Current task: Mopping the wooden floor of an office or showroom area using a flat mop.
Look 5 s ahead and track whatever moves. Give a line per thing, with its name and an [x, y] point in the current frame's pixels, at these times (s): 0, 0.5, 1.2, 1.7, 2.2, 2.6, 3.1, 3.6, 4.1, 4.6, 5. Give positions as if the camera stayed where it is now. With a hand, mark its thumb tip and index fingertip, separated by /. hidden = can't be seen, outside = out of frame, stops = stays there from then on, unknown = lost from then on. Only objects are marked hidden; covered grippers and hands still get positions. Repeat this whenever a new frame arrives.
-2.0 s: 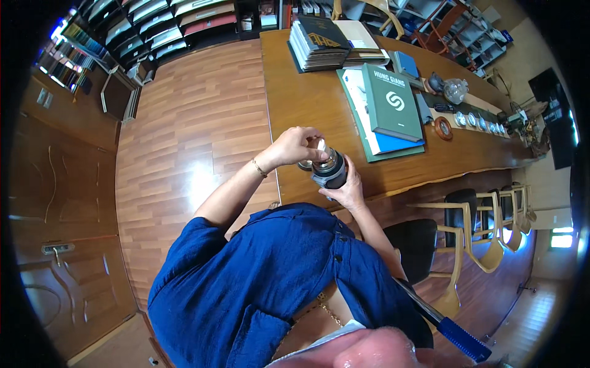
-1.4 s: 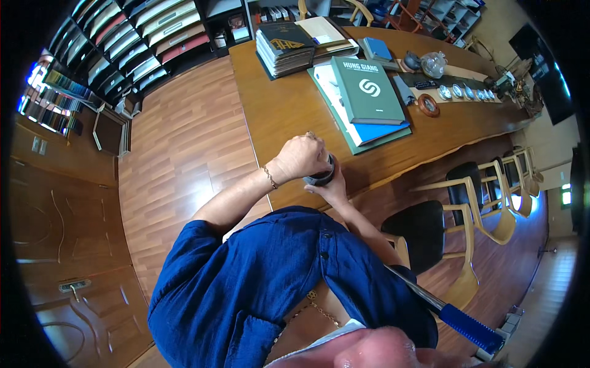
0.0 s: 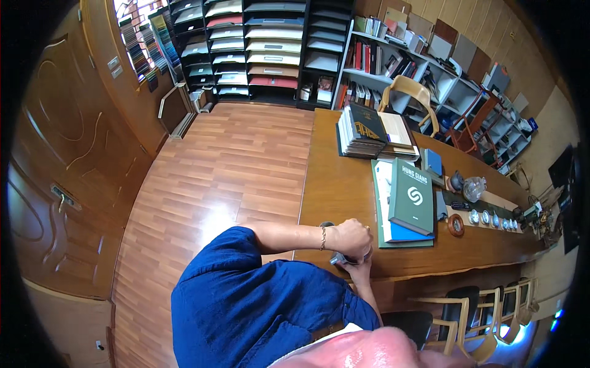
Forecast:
black and steel thermos bottle: [345, 259] [352, 246] [375, 235] [377, 227] stops
black and steel thermos cup with handle: [326, 225] [326, 225] [326, 225] [328, 227] [325, 226] [330, 219] [383, 250] [398, 277] [405, 283] [412, 283] [412, 289]
left hand: [358, 256]/[357, 245] [357, 257]/[359, 241] [359, 254]/[359, 240] [320, 224]/[319, 219] [315, 227]/[310, 231] [317, 218]/[314, 222] [345, 244]/[347, 232] [357, 291]/[351, 258] [355, 303]/[366, 265] [384, 302]/[382, 268] [378, 291]/[379, 269]
right hand: [338, 263]/[359, 243] [336, 262]/[362, 237] [342, 259]/[365, 235] [366, 265]/[379, 237] [376, 333]/[356, 323] [347, 364]/[336, 348] [395, 363]/[390, 354] [390, 361]/[380, 350] [389, 349]/[380, 339] [388, 346]/[376, 337] [389, 342]/[379, 339]

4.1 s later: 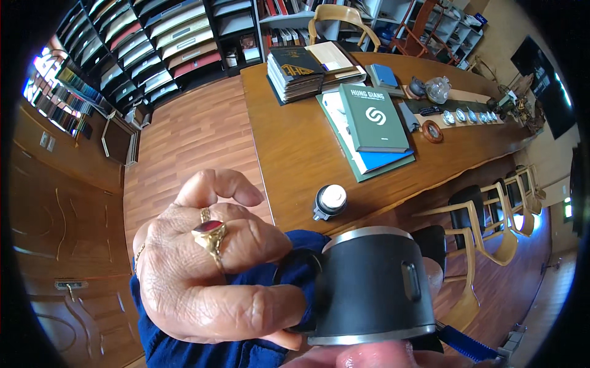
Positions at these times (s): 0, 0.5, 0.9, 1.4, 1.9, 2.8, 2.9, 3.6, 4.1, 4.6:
black and steel thermos cup with handle: [372, 287] [379, 290] [381, 296] [381, 302] [383, 284] [379, 275] [380, 275] [450, 330] [445, 312] [340, 195]
left hand: [298, 344]/[295, 300] [338, 335]/[311, 310] [326, 322]/[307, 312] [324, 322]/[310, 322] [318, 339]/[301, 278] [309, 345]/[291, 282] [308, 350]/[289, 286] outside outside/[321, 358] [309, 186]/[311, 197]
right hand: [389, 332]/[372, 332] [388, 328]/[367, 329] [387, 326]/[371, 329] [381, 323]/[369, 326] [380, 325]/[366, 320] [366, 310]/[353, 302] [365, 311]/[352, 301] [379, 307]/[364, 295] [389, 312]/[357, 289] [356, 236]/[373, 170]

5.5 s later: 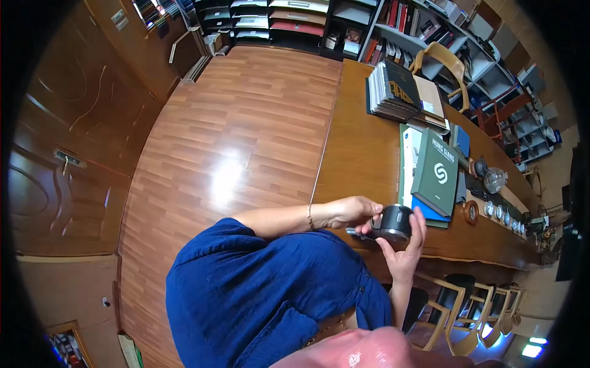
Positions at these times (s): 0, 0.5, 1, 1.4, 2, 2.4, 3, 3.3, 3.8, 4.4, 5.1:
black and steel thermos bottle: [367, 232] [370, 221] [370, 220] [369, 219] [367, 218] [366, 217] [366, 192] [361, 184] [375, 185] stops
black and steel thermos cup with handle: [395, 224] [402, 219] [388, 214] [398, 217] [399, 215] [399, 213] [380, 184] [374, 176] [392, 176] stops
flat mop with steel pole and blue grip: [411, 356] [411, 356] [411, 356] [411, 356] [411, 356] [411, 356] [411, 356] [411, 356] [411, 356] outside outside
left hand: [381, 202]/[376, 218] [371, 208]/[368, 207] [372, 228]/[388, 201] [381, 227]/[398, 210] [414, 228]/[424, 206] [374, 226]/[391, 189] [357, 200]/[361, 179] [352, 191]/[357, 173] [358, 170]/[369, 153] [330, 339]/[337, 339] outside
right hand: [379, 238]/[415, 215] [395, 223]/[407, 210] [375, 221]/[396, 202] [359, 227]/[385, 206] [358, 216]/[382, 197] [358, 224]/[389, 201] [358, 199]/[384, 183] [354, 194]/[383, 178] [327, 256]/[332, 255] [295, 319]/[307, 311] outside

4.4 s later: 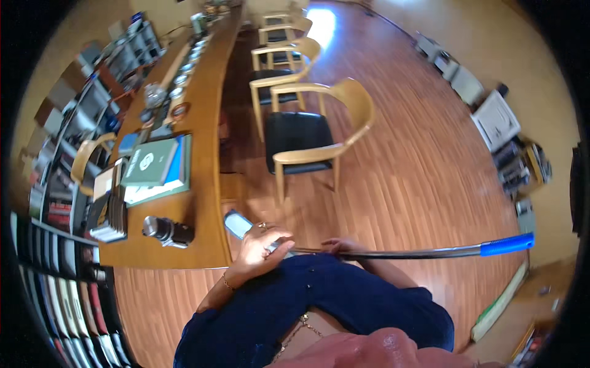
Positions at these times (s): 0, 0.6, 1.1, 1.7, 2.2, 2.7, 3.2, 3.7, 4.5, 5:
flat mop with steel pole and blue grip: [355, 254] [457, 233] [446, 177] [485, 108] [496, 135] [507, 138] [508, 101] [502, 150] [521, 115] [519, 102]
left hand: [289, 245]/[286, 238] [455, 263]/[470, 255] [434, 212]/[471, 209] [448, 173]/[452, 170] [470, 187]/[471, 183] [488, 162]/[488, 161] [498, 124]/[503, 126] [498, 100]/[498, 104] [516, 103]/[513, 107] [512, 106]/[513, 107]
right hand: [330, 253]/[320, 245] [409, 247]/[409, 239] [418, 234]/[423, 234] [406, 192]/[412, 192] [410, 167]/[410, 169] [441, 172]/[443, 176] [480, 170]/[480, 168] [491, 233]/[489, 233] [516, 158]/[513, 161] [507, 153]/[505, 154]

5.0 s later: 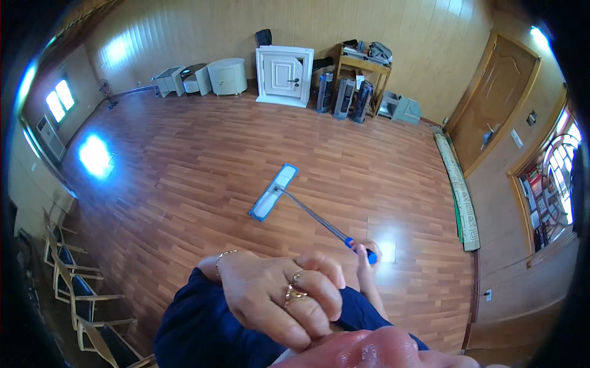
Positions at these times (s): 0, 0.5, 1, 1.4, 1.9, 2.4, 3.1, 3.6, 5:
flat mop with steel pole and blue grip: [316, 217] [322, 204] [311, 179] [286, 161] [286, 168] [220, 215] [208, 222] [287, 153] [182, 194]
left hand: [294, 346]/[301, 345] [203, 132]/[206, 129] [112, 135]/[148, 126] [298, 173]/[301, 153] [307, 187]/[305, 188] [238, 223]/[235, 229] [219, 238]/[218, 242] [302, 173]/[300, 172] [194, 203]/[192, 206]
right hand: [360, 245]/[358, 252] [362, 212]/[358, 218] [392, 171]/[389, 181] [357, 148]/[359, 151] [342, 142]/[347, 149] [284, 158]/[286, 161] [242, 180]/[249, 183] [324, 136]/[330, 134] [207, 173]/[208, 170]

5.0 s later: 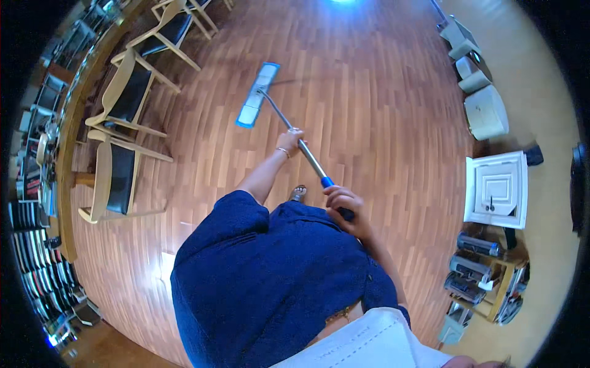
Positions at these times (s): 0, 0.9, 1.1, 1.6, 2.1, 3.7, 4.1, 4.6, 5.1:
flat mop with steel pole and blue grip: [298, 141] [380, 135] [418, 156] [429, 113] [352, 62] [412, 45] [431, 42] [376, 3] outside
left hand: [305, 142]/[299, 142] [382, 158]/[378, 156] [409, 183]/[408, 182] [421, 135]/[420, 134] [342, 73]/[341, 74] [407, 74]/[407, 74] [426, 69]/[425, 68] [371, 24]/[367, 24] outside
right hand: [327, 210]/[332, 208] [427, 214]/[431, 213] [461, 223]/[459, 226] [475, 155]/[472, 158] [416, 76]/[415, 77] [451, 36]/[450, 46] [469, 42]/[468, 47] outside outside

